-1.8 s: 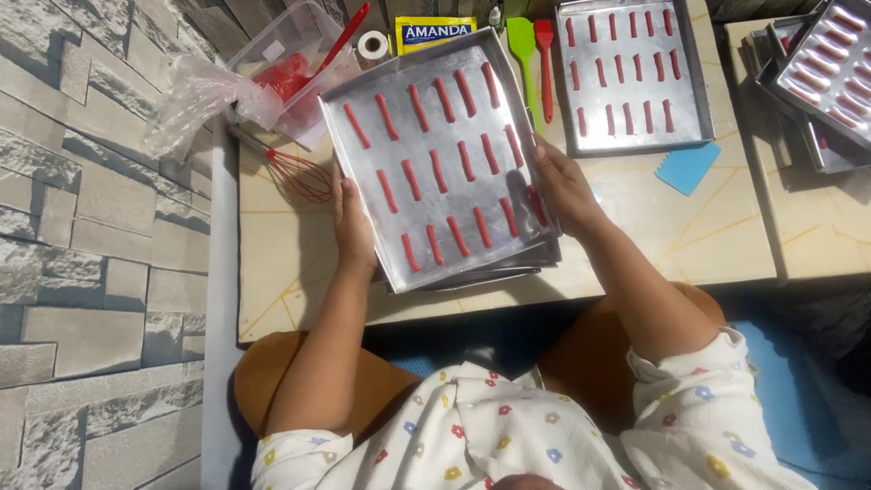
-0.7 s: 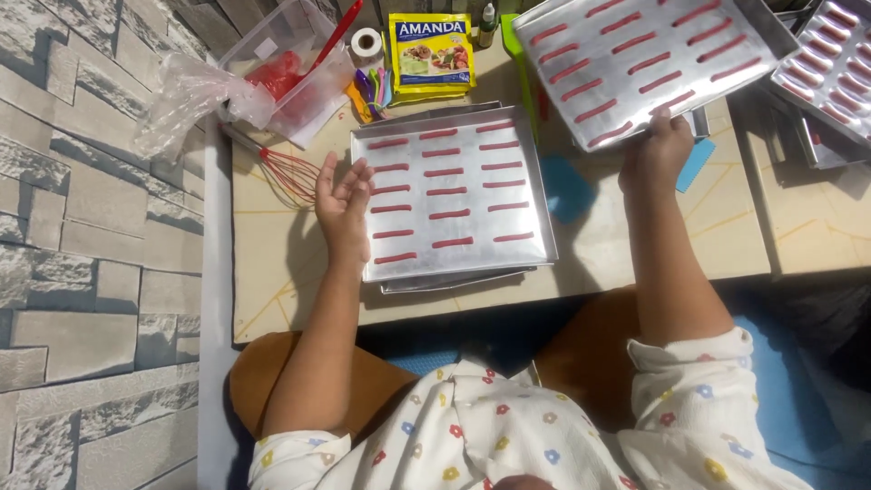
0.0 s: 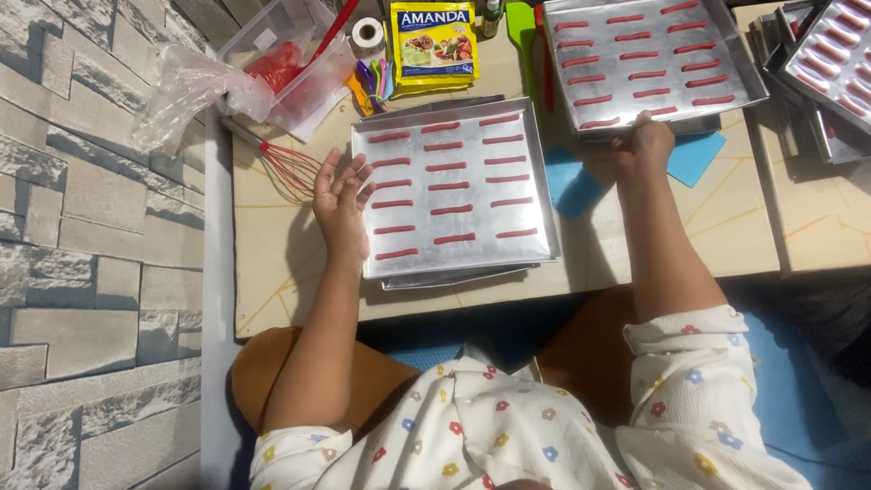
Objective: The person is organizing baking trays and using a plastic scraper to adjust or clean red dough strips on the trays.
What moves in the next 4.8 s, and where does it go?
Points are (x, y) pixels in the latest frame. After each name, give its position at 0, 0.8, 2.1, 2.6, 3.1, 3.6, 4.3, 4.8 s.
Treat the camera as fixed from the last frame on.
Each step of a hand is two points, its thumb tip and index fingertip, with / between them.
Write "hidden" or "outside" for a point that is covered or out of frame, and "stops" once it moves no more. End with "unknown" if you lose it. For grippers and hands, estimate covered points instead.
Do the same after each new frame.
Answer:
metal baking tray with red dough strips: (453, 188) (453, 188) (452, 188) (447, 172) (452, 149) (476, 180) (492, 196) (489, 196)
left hand: (356, 172)/(338, 152) (350, 178)/(333, 154) (368, 185)/(350, 164) (349, 171)/(336, 152) (335, 173)/(344, 157) (364, 179)/(372, 174) (379, 182)/(400, 176) (375, 183)/(390, 172)
right hand: (648, 109)/(642, 115) (642, 108)/(639, 115) (539, 161)/(539, 140) (544, 141)/(539, 121) (570, 113)/(557, 93) (569, 115)/(587, 77) (510, 145)/(515, 113) (513, 145)/(517, 109)

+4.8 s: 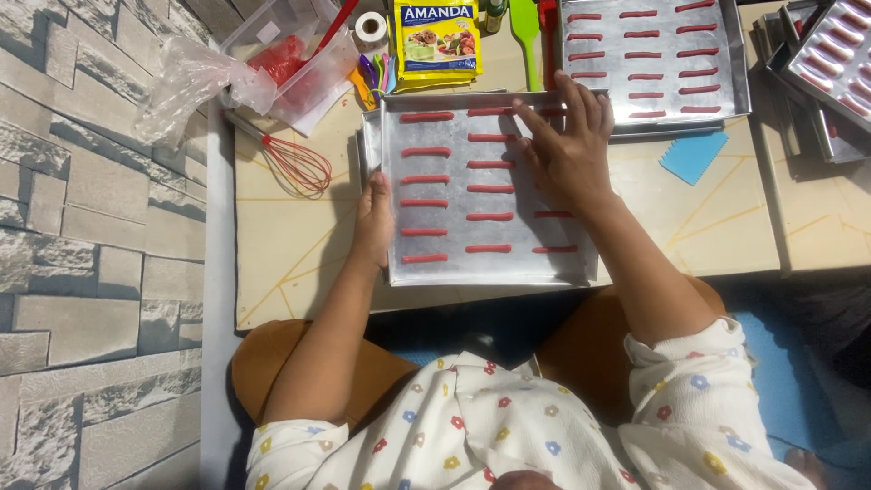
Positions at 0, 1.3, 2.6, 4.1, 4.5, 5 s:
metal baking tray with red dough strips: (490, 189) (425, 125) (680, 38) (653, 42) stops
left hand: (377, 174)/(392, 164) (306, 160)/(337, 147) (335, 163)/(342, 139) (334, 165)/(341, 145) (335, 166)/(341, 147) (353, 170)/(350, 155)
right hand: (514, 139)/(519, 102) (580, 99)/(585, 95) (703, 97)/(683, 99) (670, 102)/(666, 115) (670, 110)/(674, 125) (677, 108)/(696, 86)

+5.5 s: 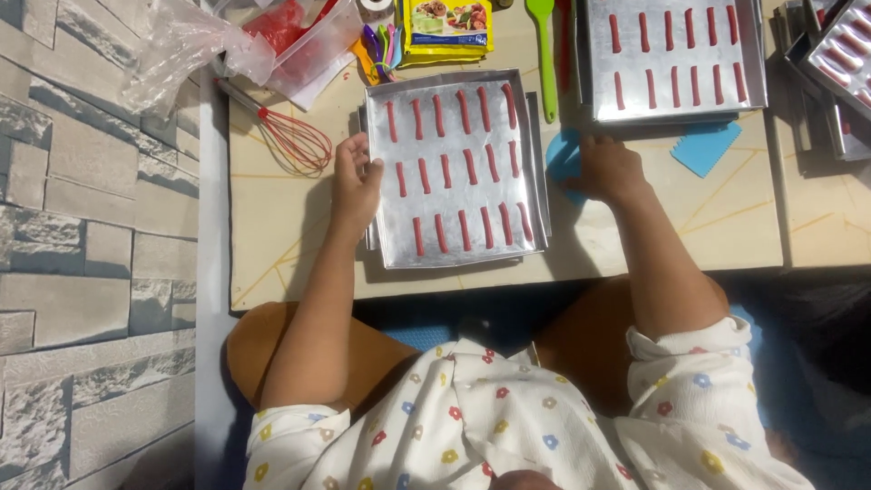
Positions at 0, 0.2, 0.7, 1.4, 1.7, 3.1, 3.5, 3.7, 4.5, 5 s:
rounded blue plastic scraper: (566, 163) (566, 161) (564, 162) (562, 161) (562, 161) (562, 164) (572, 171) (592, 130) (536, 144) (544, 134)
left hand: (378, 162)/(362, 138) (386, 166)/(368, 141) (387, 166)/(370, 142) (387, 166)/(370, 142) (386, 166)/(368, 141) (387, 168)/(367, 142) (387, 167)/(368, 141) (390, 169)/(373, 145) stops
right hand: (568, 183)/(581, 150) (565, 182)/(586, 147) (557, 189)/(589, 147) (551, 192)/(582, 149) (551, 192)/(585, 145) (554, 190)/(585, 143) (577, 160)/(584, 160) (602, 120)/(610, 118) (548, 128)/(551, 122) (552, 132)/(555, 117)

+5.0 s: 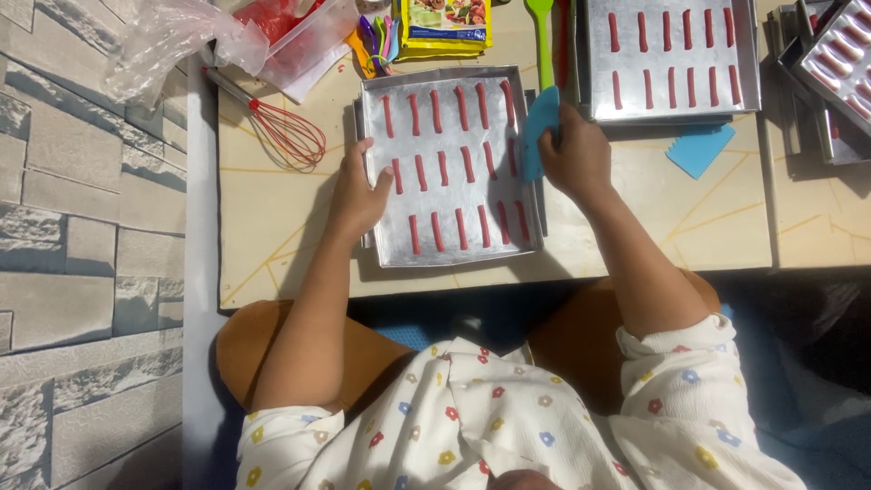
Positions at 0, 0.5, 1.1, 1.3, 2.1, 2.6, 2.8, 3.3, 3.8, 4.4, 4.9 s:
rounded blue plastic scraper: (539, 133) (534, 139) (524, 127) (526, 125) (523, 125) (519, 121) (519, 119) (527, 114) (521, 128) (449, 199) (399, 146)
left hand: (389, 169)/(370, 143) (388, 168)/(371, 143) (388, 168)/(371, 142) (388, 169)/(371, 142) (388, 169)/(371, 143) (390, 169)/(371, 143) (388, 168)/(371, 143) (389, 169)/(371, 142) (389, 169)/(371, 143) (450, 199)/(441, 157) (387, 157)/(381, 141)
right hand: (548, 132)/(552, 116) (537, 149)/(550, 100) (528, 152)/(529, 109) (528, 153)/(533, 109) (527, 154)/(523, 119) (524, 150)/(520, 116) (527, 146)/(521, 114) (531, 145)/(530, 106) (520, 165)/(520, 125) (479, 170)/(470, 168) (507, 158)/(497, 129)

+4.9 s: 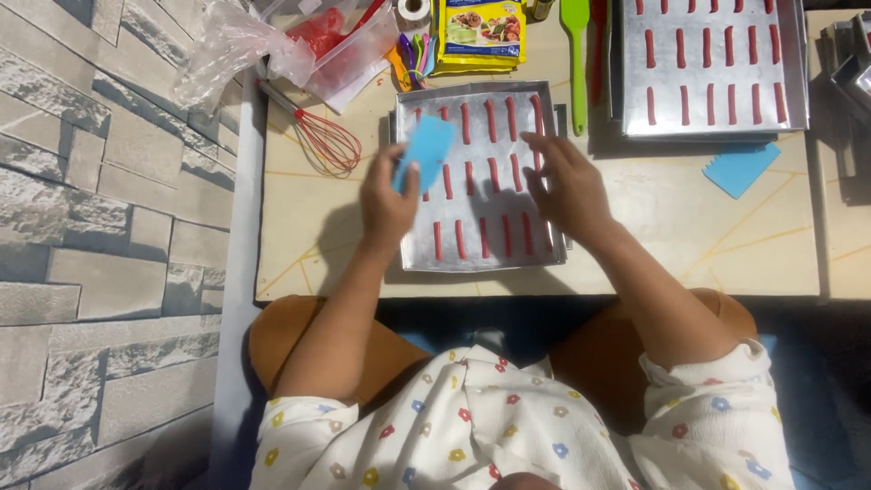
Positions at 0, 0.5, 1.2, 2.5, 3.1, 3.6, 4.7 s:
rounded blue plastic scraper: (425, 154) (386, 122) (393, 117) (420, 114) (410, 112) (395, 143) (411, 162)
left hand: (413, 163)/(408, 148) (374, 122)/(372, 87) (384, 115)/(375, 80) (416, 125)/(413, 86) (404, 121)/(397, 81) (393, 169)/(403, 131) (407, 178)/(412, 141)
right hand: (530, 169)/(520, 140) (554, 173)/(552, 137) (554, 172)/(557, 139) (551, 172)/(553, 143) (551, 172)/(553, 142) (554, 178)/(555, 150) (556, 177)/(556, 149)

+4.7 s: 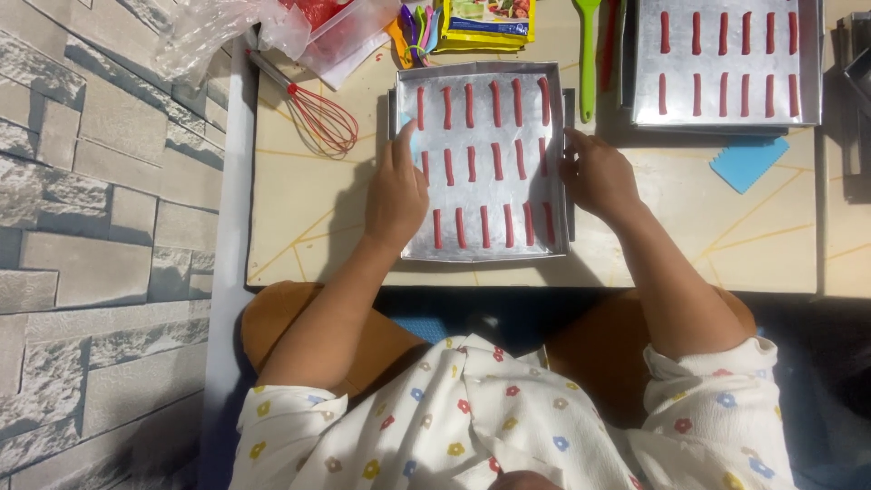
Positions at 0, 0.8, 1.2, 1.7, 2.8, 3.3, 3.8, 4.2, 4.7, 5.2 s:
rounded blue plastic scraper: (414, 146) (424, 147) (424, 144) (422, 135) (435, 143) (438, 146) (466, 148) (478, 173) (511, 144) (493, 154)
left hand: (410, 162)/(415, 123) (422, 167)/(426, 129) (421, 166)/(425, 126) (421, 157)/(426, 118) (435, 159)/(437, 120) (444, 172)/(443, 123) (441, 161)/(432, 120) (459, 169)/(438, 120) (409, 145)/(402, 118) (404, 177)/(393, 150)
right hand: (563, 166)/(564, 135) (561, 166)/(563, 137) (562, 166)/(564, 135) (560, 166)/(564, 135) (563, 166)/(564, 136) (561, 167)/(562, 137) (534, 164)/(526, 138) (495, 197)/(491, 146) (511, 171)/(525, 144) (490, 181)/(502, 148)

